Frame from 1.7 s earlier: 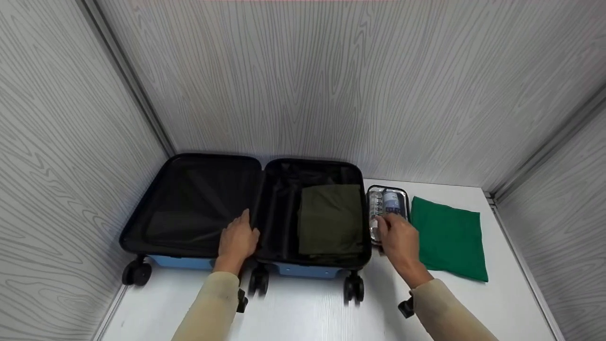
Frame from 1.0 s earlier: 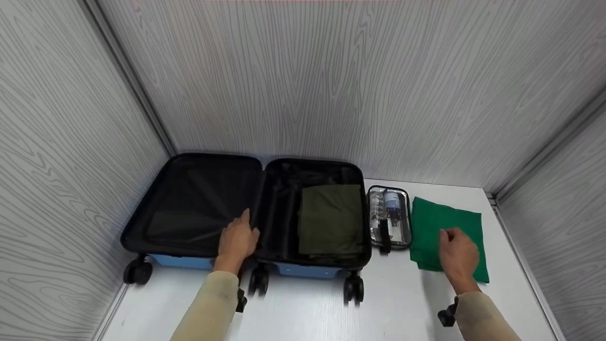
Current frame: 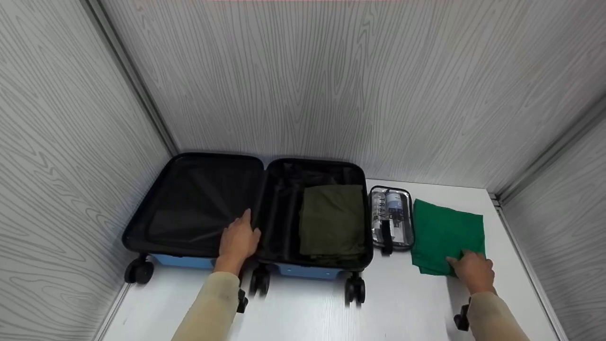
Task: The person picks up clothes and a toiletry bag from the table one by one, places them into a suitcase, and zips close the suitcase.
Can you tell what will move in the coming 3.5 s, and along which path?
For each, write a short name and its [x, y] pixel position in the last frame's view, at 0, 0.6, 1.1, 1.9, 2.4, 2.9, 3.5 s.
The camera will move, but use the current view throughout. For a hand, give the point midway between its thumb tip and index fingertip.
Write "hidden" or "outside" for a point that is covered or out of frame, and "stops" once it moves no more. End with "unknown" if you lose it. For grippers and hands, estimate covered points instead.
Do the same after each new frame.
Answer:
folded bright green garment: [448, 238] [444, 254] [445, 254] [444, 254] [442, 252] [442, 246] [428, 227]
right hand: [453, 251] [453, 268] [469, 263] [467, 260] [465, 251] [466, 241] [438, 218]

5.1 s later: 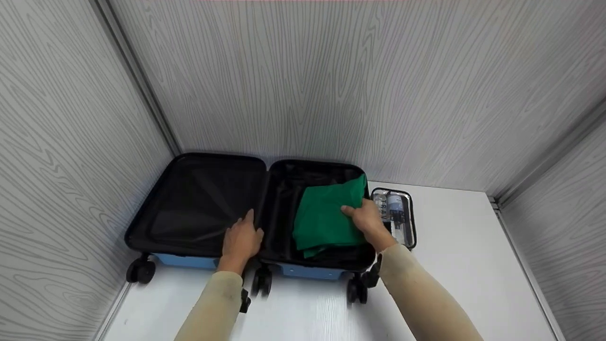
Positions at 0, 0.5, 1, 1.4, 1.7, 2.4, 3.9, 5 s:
right hand: [341, 201] [354, 206] [348, 211] [343, 222] [343, 226] [351, 226] [408, 237] [414, 235]

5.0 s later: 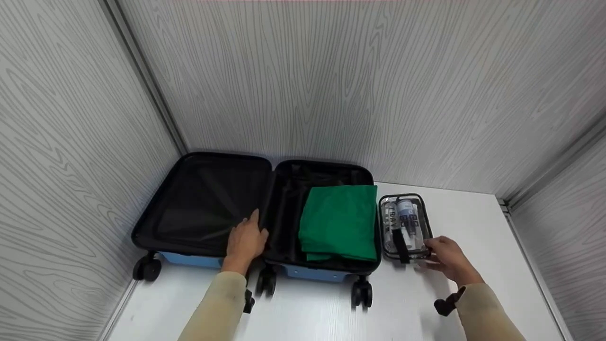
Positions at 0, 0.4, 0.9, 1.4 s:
clear toiletry bag with black trim: [404, 226] [409, 223] [421, 212] [410, 187]
right hand: [421, 238] [426, 229] [438, 222] [421, 207]

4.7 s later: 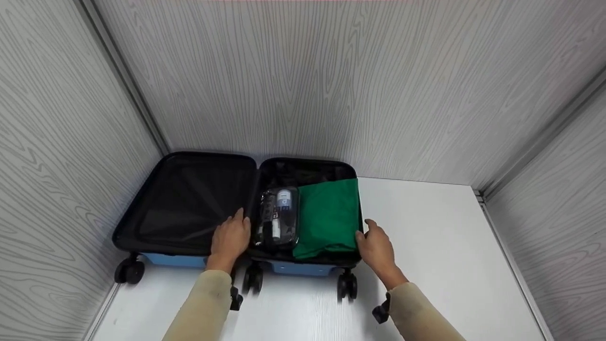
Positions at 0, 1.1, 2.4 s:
left hand: [241, 209] [178, 229] [160, 221]
right hand: [357, 221] [353, 235] [354, 235]

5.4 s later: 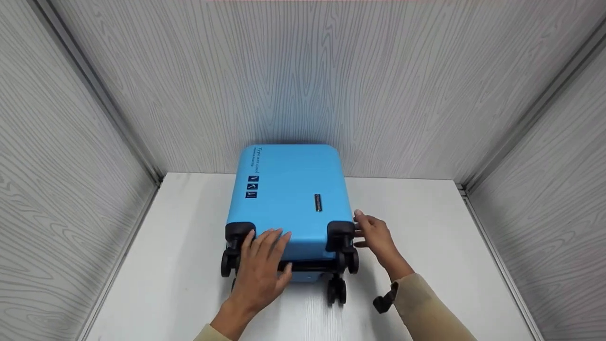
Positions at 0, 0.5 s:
left hand: [284, 241] [222, 206]

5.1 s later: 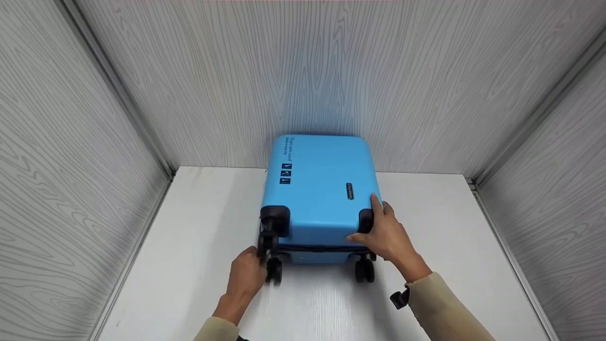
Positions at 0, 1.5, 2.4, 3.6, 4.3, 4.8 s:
left hand: [259, 255] [272, 256] [290, 253] [316, 258] [329, 253] [333, 256]

